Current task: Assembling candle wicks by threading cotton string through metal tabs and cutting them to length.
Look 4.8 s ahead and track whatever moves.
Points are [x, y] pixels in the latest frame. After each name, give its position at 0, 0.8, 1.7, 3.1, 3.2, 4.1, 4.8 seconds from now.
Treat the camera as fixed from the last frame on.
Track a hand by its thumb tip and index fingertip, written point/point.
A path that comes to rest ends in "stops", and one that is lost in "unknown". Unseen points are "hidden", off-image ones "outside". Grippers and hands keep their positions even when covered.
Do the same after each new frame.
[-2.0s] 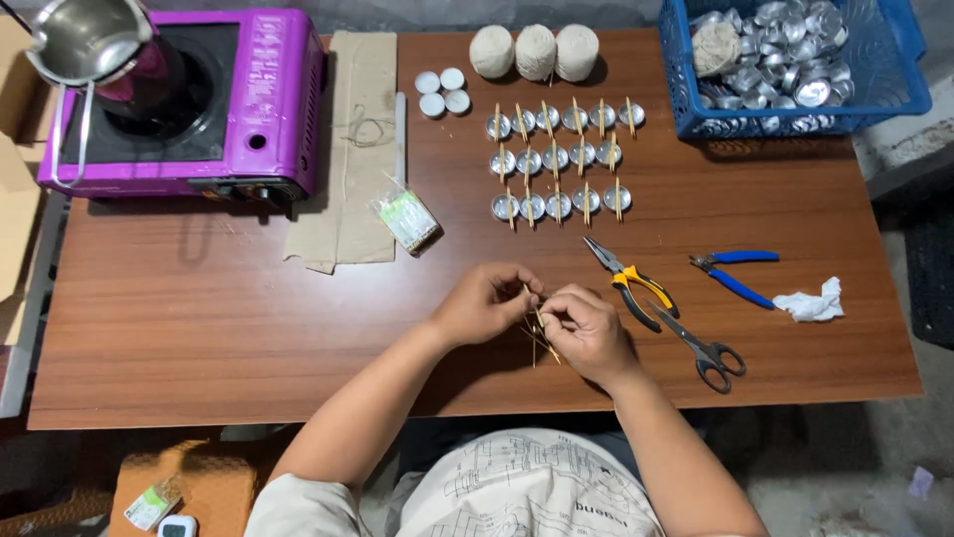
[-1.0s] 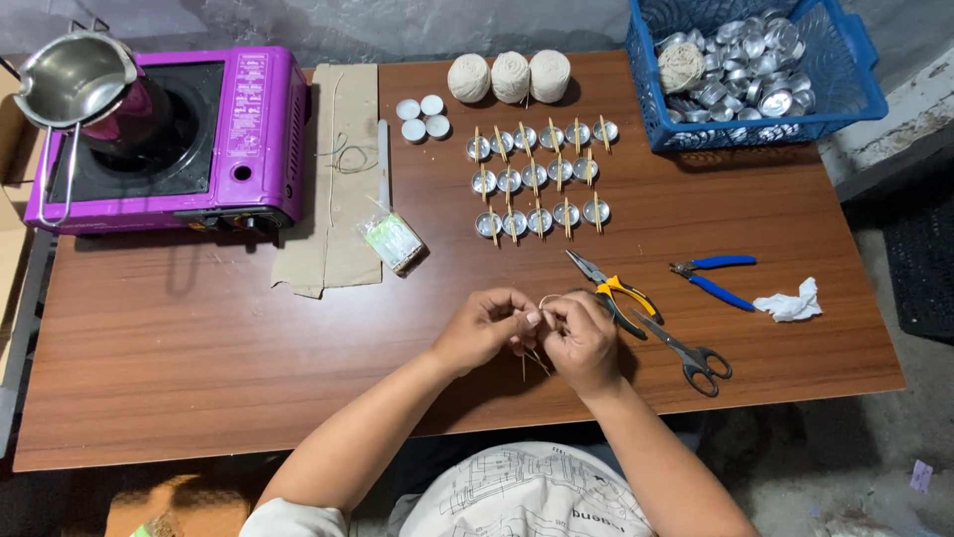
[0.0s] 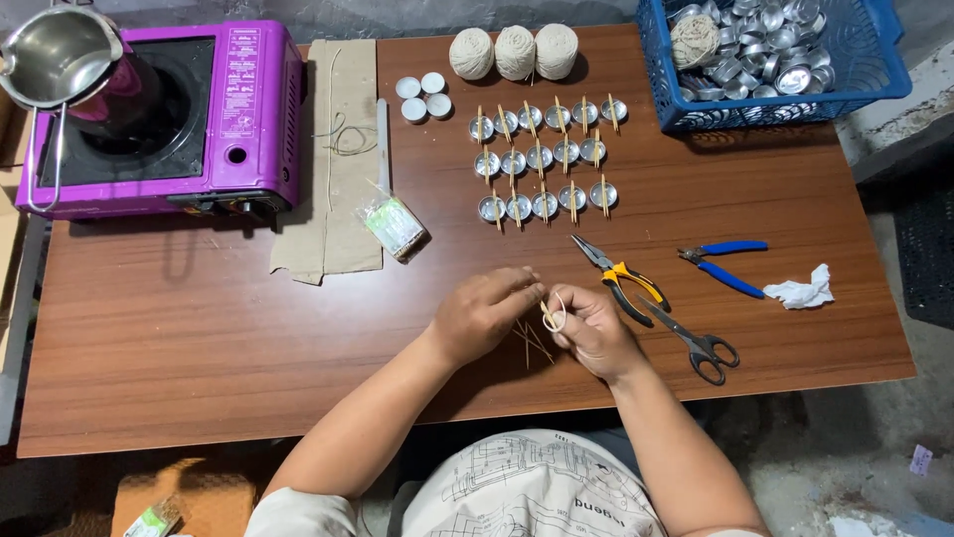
wooden wick holder sticks with cotton wick: [547, 312] [556, 301] [560, 304] [540, 286] [537, 282] stops
left hand: [535, 294]/[539, 291] [548, 309]/[552, 301] [539, 302]/[546, 299] [534, 299]/[537, 292] [532, 295]/[538, 289] [531, 293]/[538, 292] [528, 289]/[535, 290]
right hand: [548, 313]/[551, 319] [557, 304]/[557, 307] [558, 310]/[559, 309] [584, 333]/[569, 332] [656, 296]/[641, 285] [702, 329]/[712, 306] [708, 376]/[711, 338]

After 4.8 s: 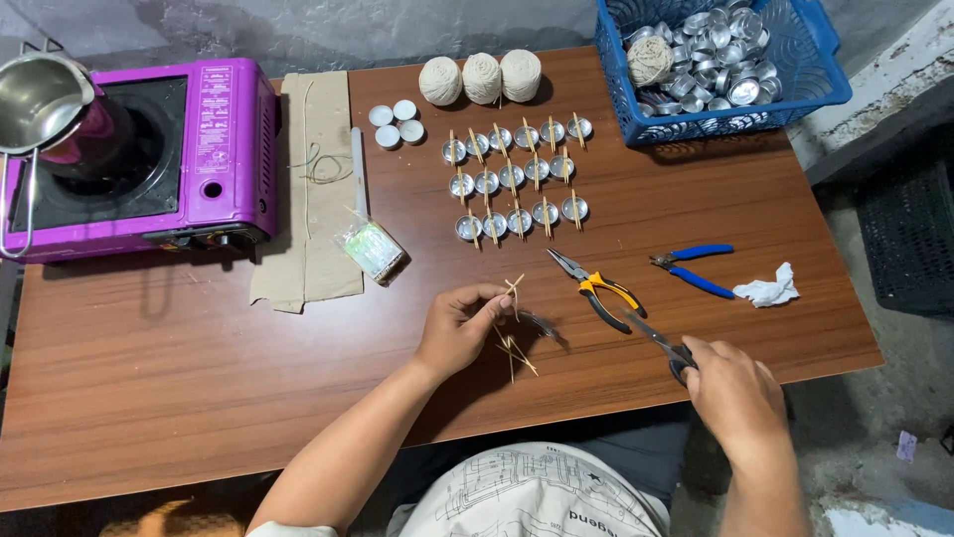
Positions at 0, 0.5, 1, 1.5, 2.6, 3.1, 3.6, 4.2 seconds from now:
black-handled scissors: [668, 348] [648, 351] [554, 361] [552, 357] [547, 355] [544, 355] [581, 342] [694, 307]
left hand: [508, 301]/[515, 302] [510, 301]/[517, 299] [511, 301]/[517, 299] [513, 303]/[517, 301] [516, 304]/[522, 302] [515, 306]/[520, 302] [507, 295]/[513, 298] [500, 292]/[503, 287]
right hand: [688, 376]/[689, 339] [644, 387]/[627, 348] [566, 405]/[535, 376] [563, 395]/[533, 379] [548, 373]/[529, 368] [535, 377]/[528, 373] [587, 375]/[561, 365] [669, 331]/[698, 304]

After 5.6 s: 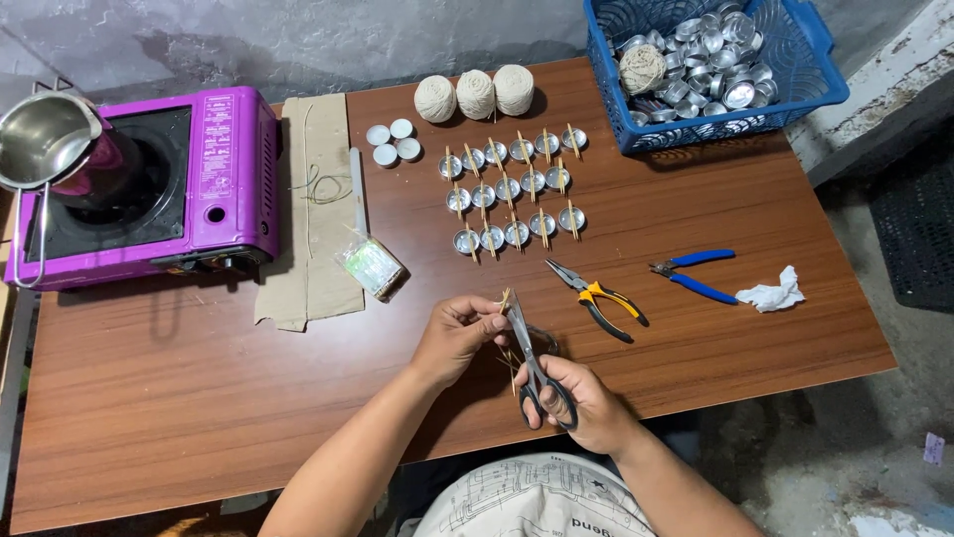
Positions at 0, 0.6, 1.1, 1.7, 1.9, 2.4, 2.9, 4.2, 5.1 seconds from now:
black-handled scissors: [532, 365] [531, 367] [593, 331] [676, 334] [678, 332] [679, 328] hidden [672, 330] [672, 330]
yellow and black needle-nose pliers: [590, 292] [590, 292] [590, 292] [590, 292] [590, 292] [590, 292] [590, 292] [577, 333] [579, 324]
left hand: [502, 322]/[502, 315] [502, 322]/[505, 316] [501, 305]/[499, 299] [490, 308]/[488, 301] [493, 310]/[491, 300] [491, 310]/[484, 307] [495, 306]/[486, 299] [507, 339]/[505, 325] [505, 329]/[506, 302]
right hand: [543, 393]/[517, 388] [534, 394]/[517, 388] [572, 365]/[597, 328] [668, 363]/[692, 315] [669, 364]/[702, 330] [699, 347]/[710, 346] [647, 318]/[638, 305] [569, 353]/[582, 353] [577, 341]/[590, 345]

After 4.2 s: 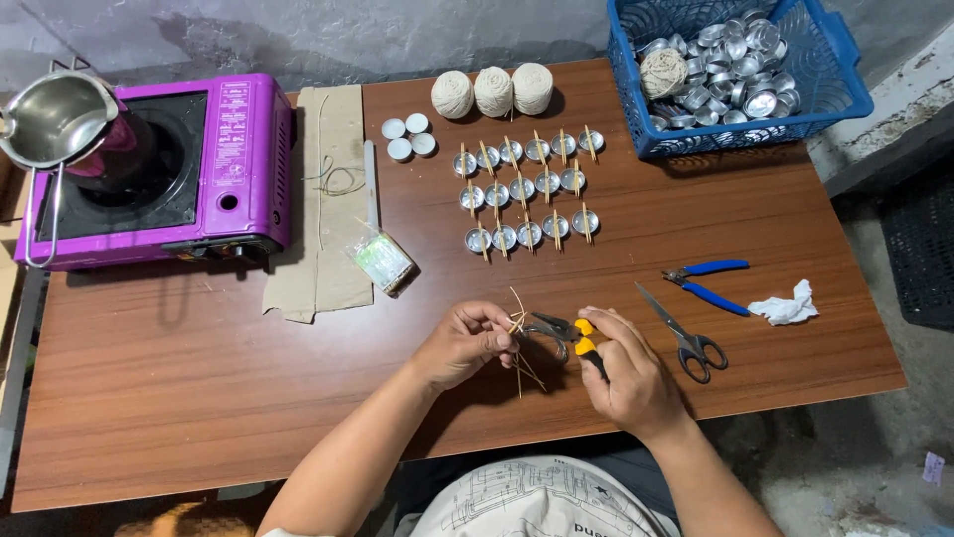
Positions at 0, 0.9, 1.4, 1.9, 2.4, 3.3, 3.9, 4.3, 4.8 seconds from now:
yellow and black needle-nose pliers: [586, 337] [589, 328] [590, 326] [590, 328] [587, 337] [575, 363] [570, 360] [586, 341] [586, 340]
left hand: [515, 340]/[514, 325] [513, 330]/[516, 302] [514, 332]/[520, 306] [515, 332]/[520, 306] [513, 332]/[518, 308] [510, 336]/[519, 317] [499, 329]/[509, 306] stops
right hand: [578, 357]/[591, 357] [587, 345]/[600, 350] [588, 339]/[599, 343] [594, 339]/[598, 343] [576, 354]/[595, 352] [581, 352]/[576, 388] [576, 375]/[593, 397] [568, 358]/[592, 354] [568, 357]/[590, 356]

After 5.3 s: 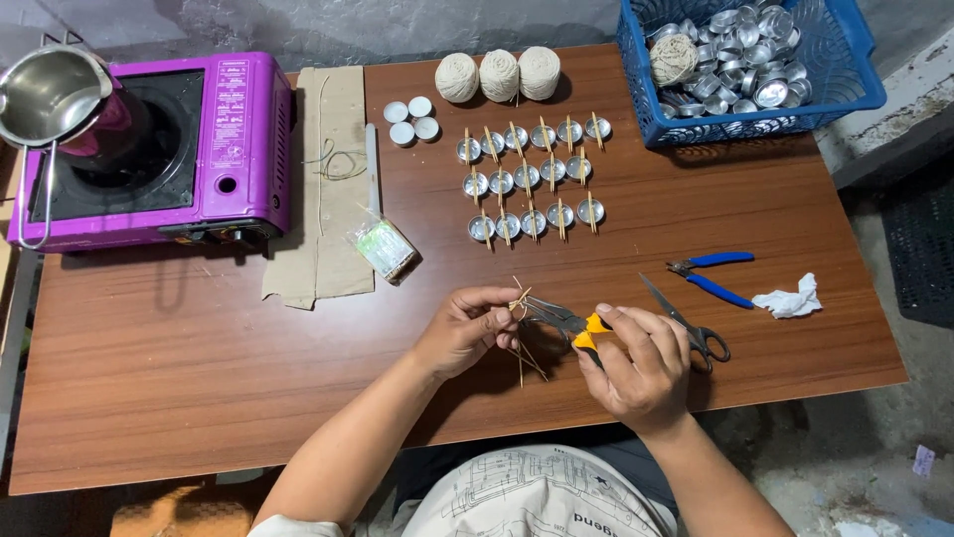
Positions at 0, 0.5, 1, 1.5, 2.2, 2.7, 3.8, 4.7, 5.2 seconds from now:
yellow and black needle-nose pliers: [589, 331] [588, 330] [598, 317] [605, 303] stops
wooden wick holder sticks with cotton wick: [519, 301] [518, 301] [515, 298] [517, 301] [521, 307] [527, 307] [528, 310] [522, 319] [513, 329]
left hand: [508, 315]/[515, 291] [510, 313]/[515, 290] [507, 311]/[513, 289] [508, 316]/[515, 295] [515, 318]/[521, 296] [522, 321]/[527, 299] [522, 327]/[530, 304] [512, 303]/[512, 294] [511, 313]/[510, 300]
right hand: [577, 350]/[596, 347] [575, 347]/[595, 349] [585, 328]/[604, 344] [590, 314]/[614, 321] [532, 310]/[533, 300] [531, 303]/[533, 306] [531, 307]/[536, 311] [525, 327]/[530, 331] [516, 347]/[520, 353]

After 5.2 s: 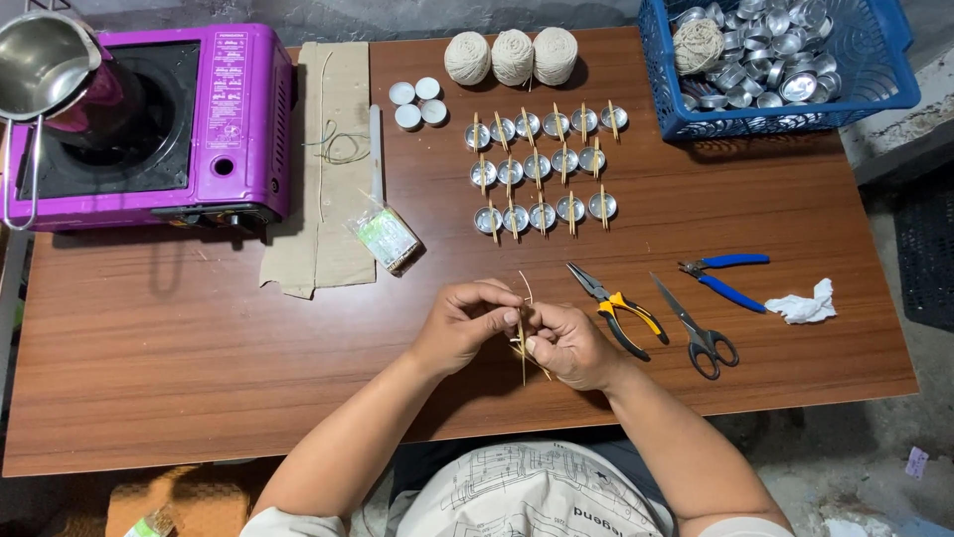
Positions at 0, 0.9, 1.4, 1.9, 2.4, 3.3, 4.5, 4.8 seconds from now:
wooden wick holder sticks with cotton wick: [522, 328] [539, 306] [540, 310] [538, 303] [537, 299] [547, 310] [536, 295] [538, 299]
left hand: [521, 312]/[520, 299] [534, 322]/[536, 317] [534, 318]/[540, 310] stops
right hand: [524, 346]/[527, 353] [546, 305]/[549, 310] [545, 303]/[549, 311] [547, 306]/[544, 302] [540, 302]/[542, 300] [547, 315]/[547, 313] [537, 298]/[539, 296] [541, 302]/[544, 301]

